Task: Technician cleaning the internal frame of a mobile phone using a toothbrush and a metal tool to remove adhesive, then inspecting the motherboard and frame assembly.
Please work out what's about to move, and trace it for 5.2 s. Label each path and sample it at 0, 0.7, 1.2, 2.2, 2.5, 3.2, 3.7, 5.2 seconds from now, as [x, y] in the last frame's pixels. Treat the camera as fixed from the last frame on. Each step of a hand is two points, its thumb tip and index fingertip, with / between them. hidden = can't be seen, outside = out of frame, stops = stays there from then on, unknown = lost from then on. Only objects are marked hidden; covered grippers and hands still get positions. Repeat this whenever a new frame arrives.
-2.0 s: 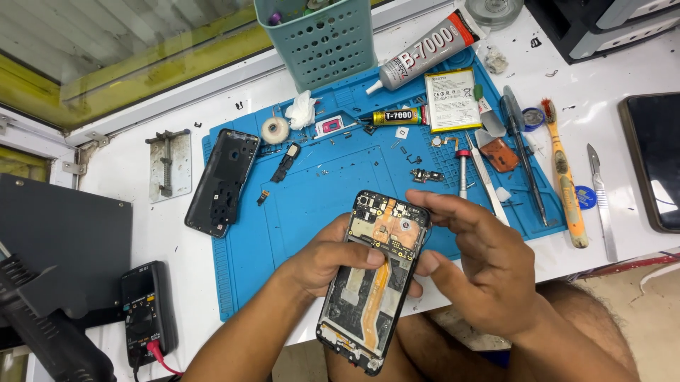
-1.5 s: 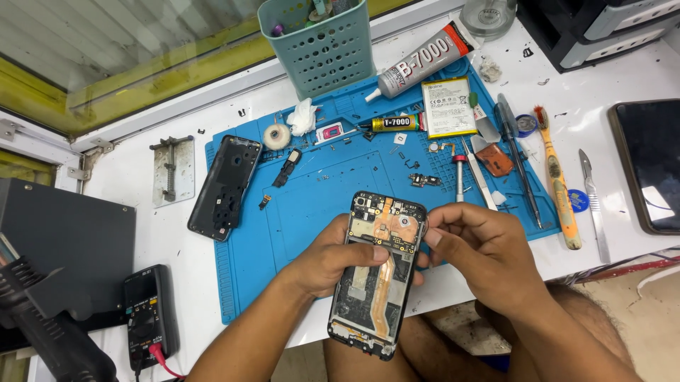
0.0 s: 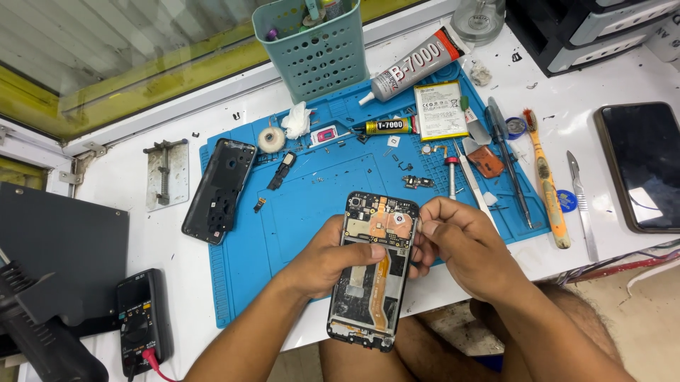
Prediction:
phone internal frame: [372, 273] [364, 281] [358, 169] [326, 163] [324, 161] [332, 169] [340, 181] [364, 191]
long metal tweezers: [474, 183] [474, 183] [474, 183] [491, 146] [443, 229] [467, 230] [478, 238] [503, 274]
left hand: [388, 252]/[406, 240] [380, 248]/[396, 229] [373, 239]/[392, 205] [346, 197]/[348, 184] [345, 195]/[346, 183] [346, 217]/[352, 200] [350, 234]/[357, 221] [374, 238]/[381, 219]
right hand: [426, 226]/[413, 237] [422, 225]/[408, 207] [404, 227]/[398, 219] [495, 174]/[502, 180] [468, 251]/[450, 229] [455, 242]/[478, 204] [420, 250]/[424, 246] [409, 261]/[414, 249]

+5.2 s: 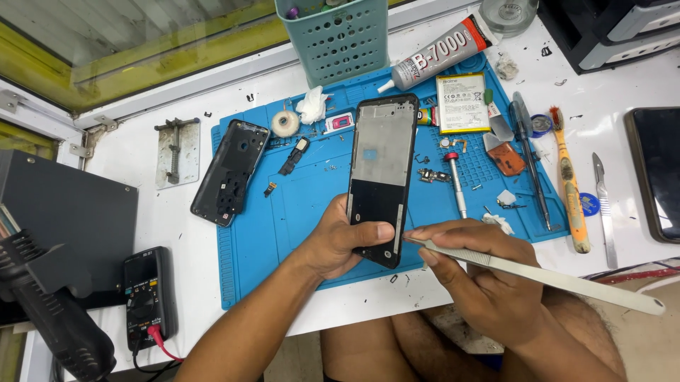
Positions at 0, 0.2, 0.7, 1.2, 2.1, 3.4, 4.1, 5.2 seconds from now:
phone internal frame: [381, 180] [382, 180] [380, 179] [391, 183] [388, 186] [380, 184] [364, 160] [383, 173]
long metal tweezers: [534, 274] [532, 271] [533, 264] [555, 278] [550, 292] [548, 277] [606, 191] [548, 233]
left hand: [390, 230]/[397, 211] [392, 230]/[396, 213] [393, 229]/[399, 209] [395, 232]/[406, 220] [390, 235]/[394, 227] [394, 233]/[397, 220] [386, 206]/[392, 180] [401, 219]/[404, 200]
right hand: [427, 254]/[434, 243] [425, 254]/[432, 241] [426, 253]/[432, 238] [438, 262]/[449, 247] [439, 273]/[463, 258] [433, 260]/[447, 249] [533, 198]/[539, 191] [449, 240]/[458, 226]

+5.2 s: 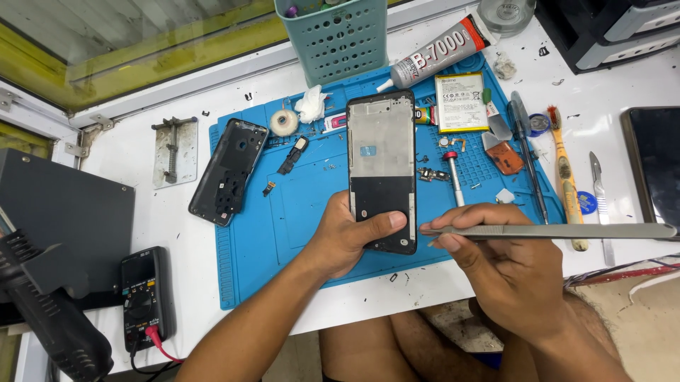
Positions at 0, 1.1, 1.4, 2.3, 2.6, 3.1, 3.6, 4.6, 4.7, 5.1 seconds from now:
long metal tweezers: [547, 231] [472, 249] [505, 207] [502, 184] [488, 184] stops
left hand: [400, 218]/[403, 199] [403, 214]/[409, 211] [401, 213]/[406, 209] [384, 200]/[387, 193] [383, 198]/[387, 190] [386, 201]/[389, 193] [392, 208]/[399, 196] [403, 211]/[405, 217] stops
right hand: [448, 239]/[457, 224] [434, 247]/[432, 230] [438, 233]/[434, 222] [516, 222]/[518, 234] [513, 215]/[518, 245] [498, 206]/[517, 203] [453, 225]/[446, 224] [441, 240]/[429, 231] [442, 236]/[427, 228] [451, 230]/[424, 219]

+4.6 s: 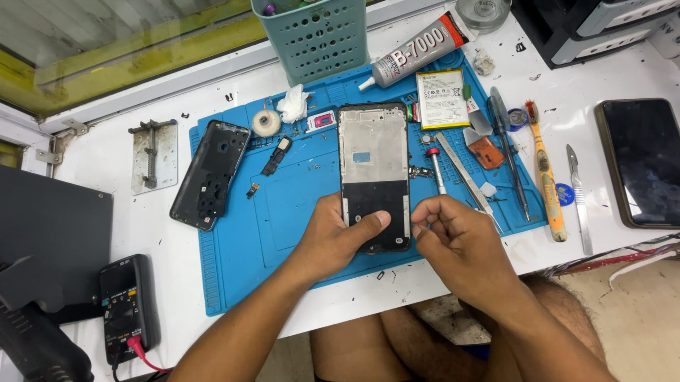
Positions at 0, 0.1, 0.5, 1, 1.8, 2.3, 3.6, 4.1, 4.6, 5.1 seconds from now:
phone internal frame: [374, 178] [373, 178] [371, 177] [371, 177] [290, 135] [237, 127] [366, 168] [367, 174] [380, 184] [385, 191]
phone motherboard with copper shield: hidden hidden hidden hidden hidden hidden hidden [347, 221] [357, 232] [361, 240]
black SIM tray: hidden hidden [414, 227] [417, 228] [426, 190] [347, 142] hidden [339, 143] stops
left hand: [387, 208]/[389, 214] [385, 207]/[387, 212] [383, 209]/[386, 216] [386, 210]/[385, 218] [316, 154]/[318, 164] [269, 140]/[271, 150] [388, 220]/[354, 154] [338, 179]/[385, 204] [357, 188]/[407, 202] [365, 196]/[392, 237]
right hand: [426, 235]/[414, 227] [427, 231]/[412, 224] [435, 226]/[408, 215] [440, 224]/[407, 214] [454, 192]/[436, 180] [364, 138]/[357, 136] [373, 241]/[373, 227] [376, 234]/[380, 203] [360, 252]/[367, 211] [357, 257]/[367, 223]

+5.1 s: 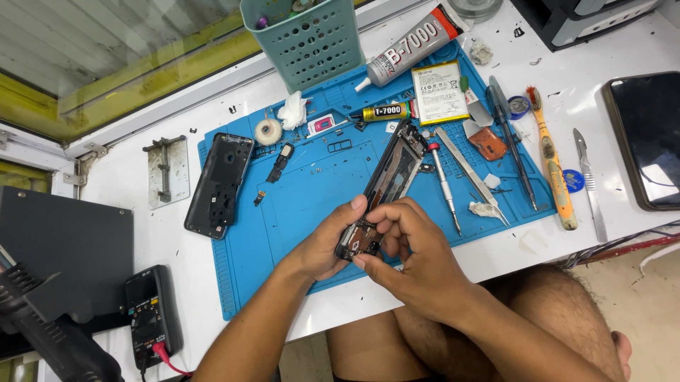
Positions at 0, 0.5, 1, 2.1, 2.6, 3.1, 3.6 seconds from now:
phone internal frame: [382, 191] [383, 192] [380, 189] [332, 164] [220, 137] [106, 150] [230, 165]
phone motherboard with copper shield: [361, 241] [367, 245] [372, 251] [401, 224] [418, 211] [274, 249] [257, 256]
left hand: [362, 197]/[393, 236] [366, 199]/[397, 239] [358, 194]/[403, 202] [301, 173]/[366, 169] [176, 164]/[264, 127] [59, 187]/[146, 122] [177, 164]/[279, 176]
right hand: [358, 258]/[366, 223] [361, 262]/[376, 229] [373, 258]/[391, 244] [412, 217]/[408, 207] [437, 201]/[432, 182] [277, 239]/[271, 224] [273, 255]/[267, 244]

